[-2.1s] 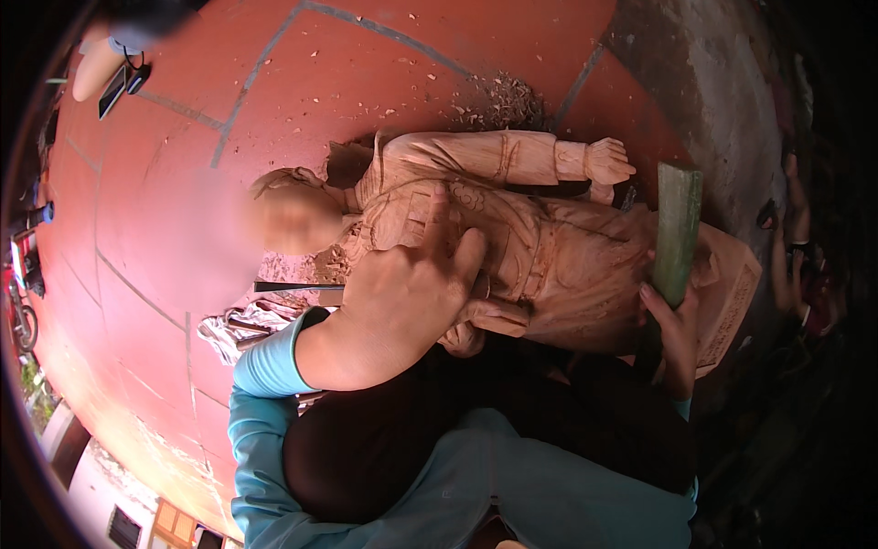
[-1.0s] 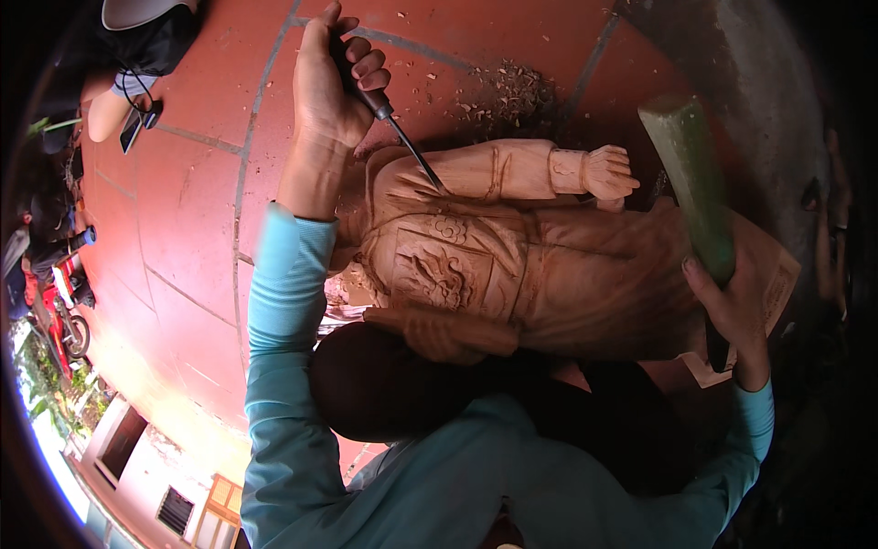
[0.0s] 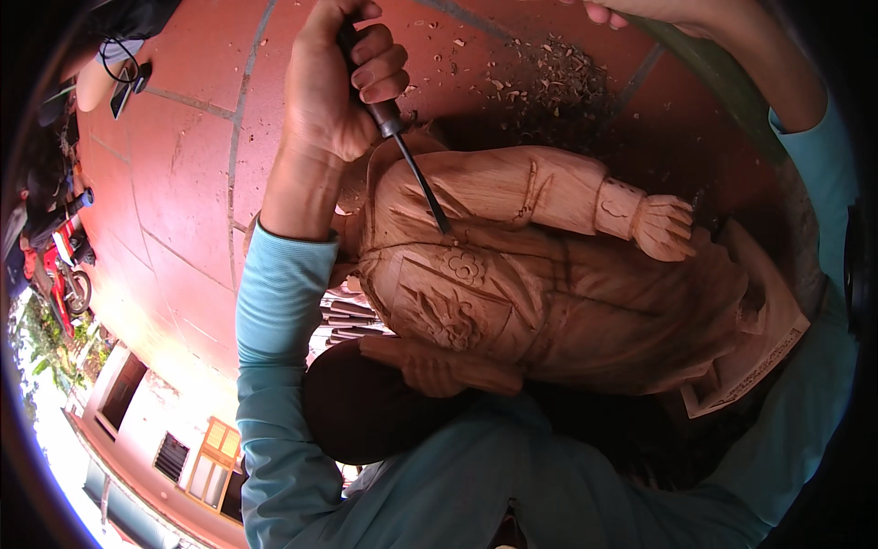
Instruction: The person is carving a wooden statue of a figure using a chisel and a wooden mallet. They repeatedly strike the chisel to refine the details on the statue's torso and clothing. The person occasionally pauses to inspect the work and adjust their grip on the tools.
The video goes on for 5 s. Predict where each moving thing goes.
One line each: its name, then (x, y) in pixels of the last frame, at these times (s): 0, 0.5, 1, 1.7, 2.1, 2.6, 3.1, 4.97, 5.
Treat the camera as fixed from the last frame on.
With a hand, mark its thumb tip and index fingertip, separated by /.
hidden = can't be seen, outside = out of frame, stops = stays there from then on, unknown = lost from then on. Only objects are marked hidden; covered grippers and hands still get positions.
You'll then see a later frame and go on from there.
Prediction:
dark-handled steel chisel: (392, 126) (405, 123) (415, 122) (443, 125) (446, 128) (418, 115) (418, 120) (364, 146) (364, 146)
green wooden club mallet: (693, 52) outside outside (696, 32) (597, 16) (652, 49) (629, 128) (647, 116) (648, 117)
left hand: outside/(372, 9) (387, 1)/(403, 13) (411, 12)/(421, 23) (467, 31)/(478, 38) (469, 31)/(482, 39) (425, 2)/(443, 10) (415, 0)/(412, 20) (309, 35)/(355, 8) (310, 35)/(355, 8)
right hand: outside outside (552, 6)/outside (580, 26)/outside (607, 35)/outside (624, 75)/outside (621, 133)/(601, 52) (635, 113)/(629, 21) (636, 110)/(630, 18)

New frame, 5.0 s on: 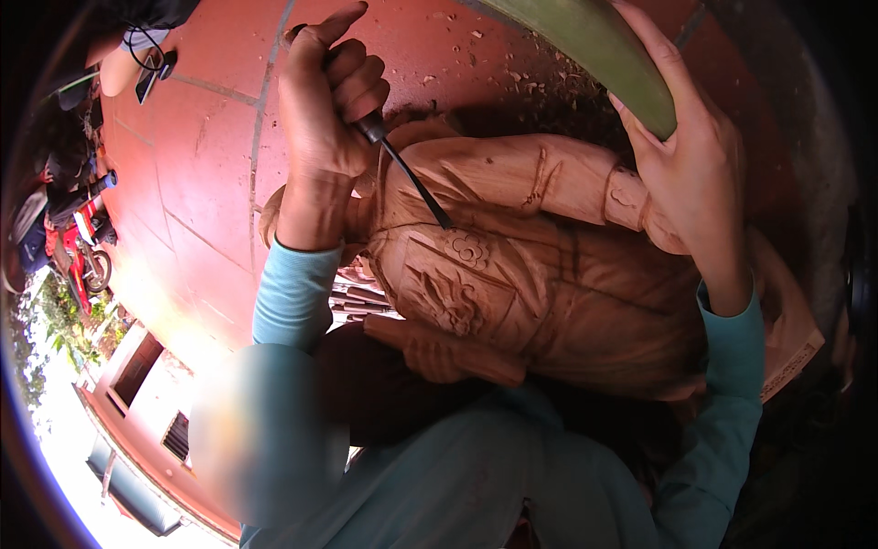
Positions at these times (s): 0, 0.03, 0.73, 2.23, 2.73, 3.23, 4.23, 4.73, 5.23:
dark-handled steel chisel: (375, 132) (374, 131) (383, 134) (364, 155) (355, 166) (340, 168) (315, 233) (328, 235) (319, 213)
green wooden club mallet: (646, 99) (647, 100) (654, 101) (656, 100) (659, 101) (659, 101) (660, 97) (664, 98) (656, 102)
left hand: (322, 28)/(364, 3) (323, 28)/(364, 3) (325, 29)/(365, 9) (268, 51)/(318, 11) (260, 76)/(280, 49) (237, 84)/(276, 30) (185, 208)/(206, 190) (182, 227)/(187, 158) (166, 192)/(186, 151)
right hand: (636, 97)/(620, 3) (636, 94)/(621, 1) (621, 93)/(628, 6) (626, 99)/(634, 20) (623, 93)/(634, 15) (626, 96)/(640, 19) (623, 96)/(643, 22) (632, 98)/(647, 23) (633, 101)/(637, 22)

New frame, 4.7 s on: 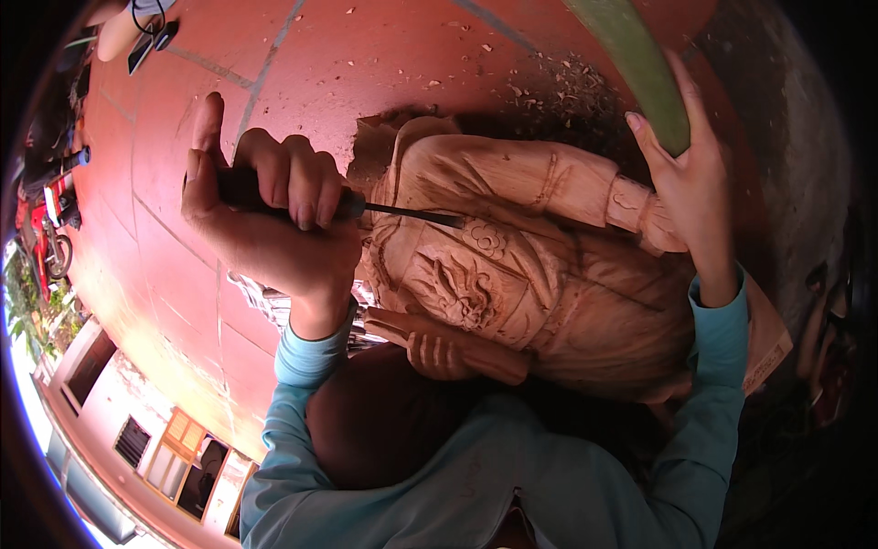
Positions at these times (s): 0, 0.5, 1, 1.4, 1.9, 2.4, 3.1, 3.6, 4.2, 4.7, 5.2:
dark-handled steel chisel: (351, 205) (348, 177) (366, 167) (342, 176) (375, 148) (415, 111) (410, 111) (453, 106) (439, 104) (445, 92) (411, 109)
left hand: (183, 171)/(212, 89) (179, 121)/(217, 78) (221, 95)/(265, 49) (219, 86)/(247, 54) (251, 42)/outside (384, 1)/outside outside (462, 1)/(508, 12) outside/(468, 5) outside outside

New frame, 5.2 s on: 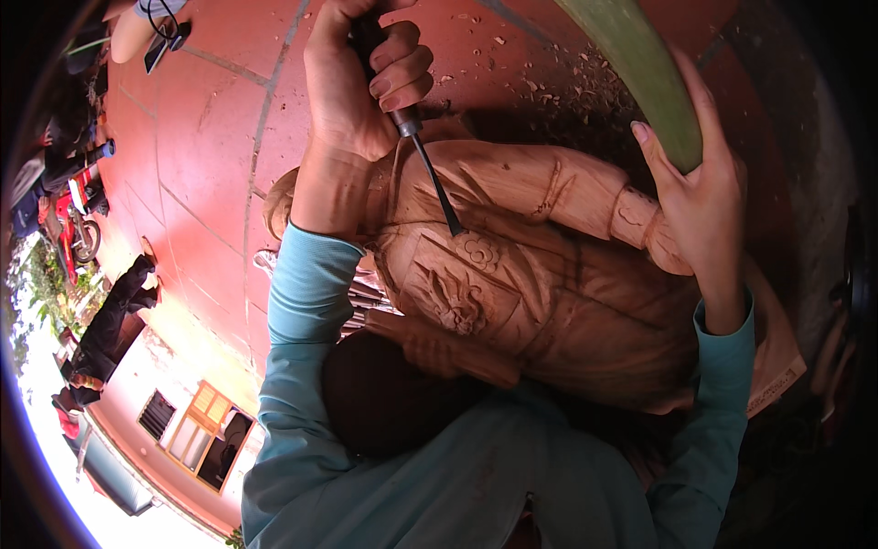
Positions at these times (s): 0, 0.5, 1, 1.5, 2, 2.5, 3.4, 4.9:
dark-handled steel chisel: (407, 124) (357, 177) (342, 209) (332, 232) (334, 238) (342, 201) (265, 512) outside
green wooden club mallet: (676, 135) (677, 130) (677, 129) (678, 125) (675, 128) (681, 130) (636, 69) (630, 86)
left hand: outside (246, 109)/(286, 76) (206, 172)/(232, 146) (177, 236)/(204, 209) (171, 230)/(192, 163) (213, 155)/(233, 110) (187, 514)/(190, 507) unknown
right hand: (642, 121)/(664, 49) (647, 124)/(669, 54) (647, 122)/(672, 53) (649, 125)/(670, 56) (643, 124)/(667, 52) (654, 127)/(675, 51) (630, 103)/(640, 23) (617, 122)/(618, 35)

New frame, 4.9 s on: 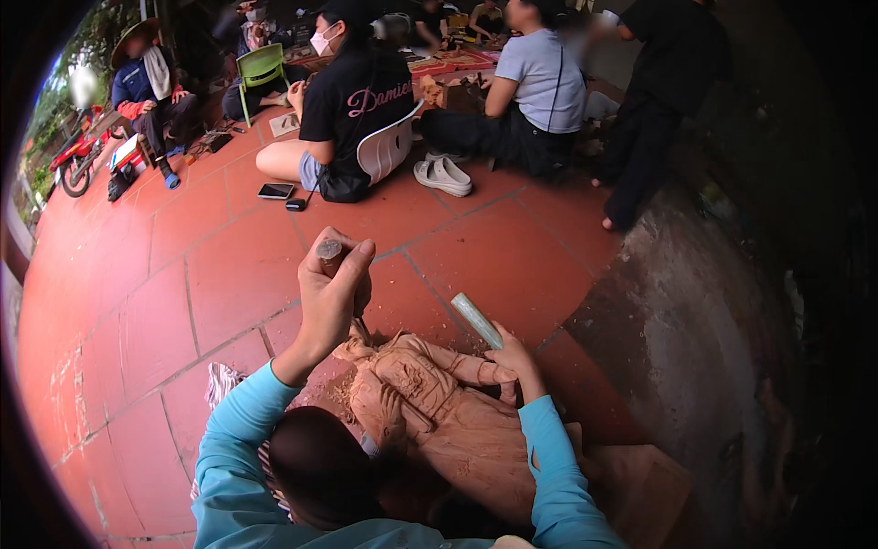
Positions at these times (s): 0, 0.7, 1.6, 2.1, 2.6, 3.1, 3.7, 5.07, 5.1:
dark-handled steel chisel: (355, 317) (408, 309) (397, 314) (417, 312) (422, 309) (422, 313) (424, 316) stops
green wooden club mallet: (495, 339) (499, 351) (499, 348) (499, 350) (498, 348) (498, 349) (532, 306) (427, 264) (424, 258)
left hand: (362, 243)/(353, 256) (397, 254)/(398, 273) (375, 264)/(375, 286) (407, 262)/(403, 282) (416, 262)/(418, 276) (426, 264)/(426, 275) (430, 274)/(430, 279) stops
right hand: (487, 354)/(494, 318) (491, 359)/(495, 326) (493, 355)/(495, 324) (494, 358)/(496, 326) (494, 353)/(494, 324) (494, 354)/(495, 325) (486, 288)/(482, 267) (490, 279)/(475, 266) (488, 278)/(474, 266)

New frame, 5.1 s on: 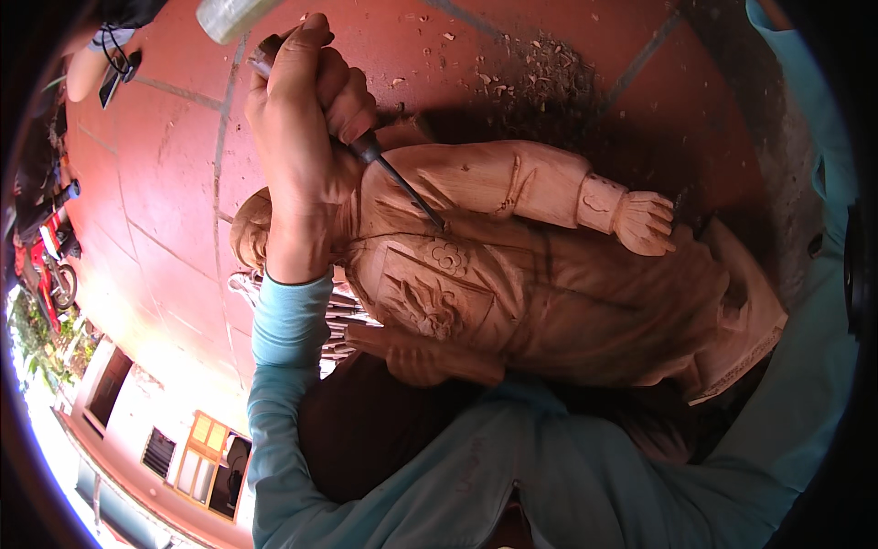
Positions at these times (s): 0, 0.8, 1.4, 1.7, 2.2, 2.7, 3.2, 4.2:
dark-handled steel chisel: (368, 147) (366, 150) (358, 148) (361, 138) (362, 137) (372, 129) (385, 123) (380, 310)
green wooden club mallet: (236, 14) (265, 17) outside outside (322, 2) outside outside (679, 135)
left hand: (313, 28)/(322, 36) (305, 32)/(318, 46) (292, 26)/(299, 47) (319, 26)/(323, 44) (330, 29)/(341, 43) (350, 27)/(357, 43) (378, 25)/(384, 39) (453, 317)/(447, 270)
right hand: outside outside outside outside outside outside outside (664, 134)/(673, 70)

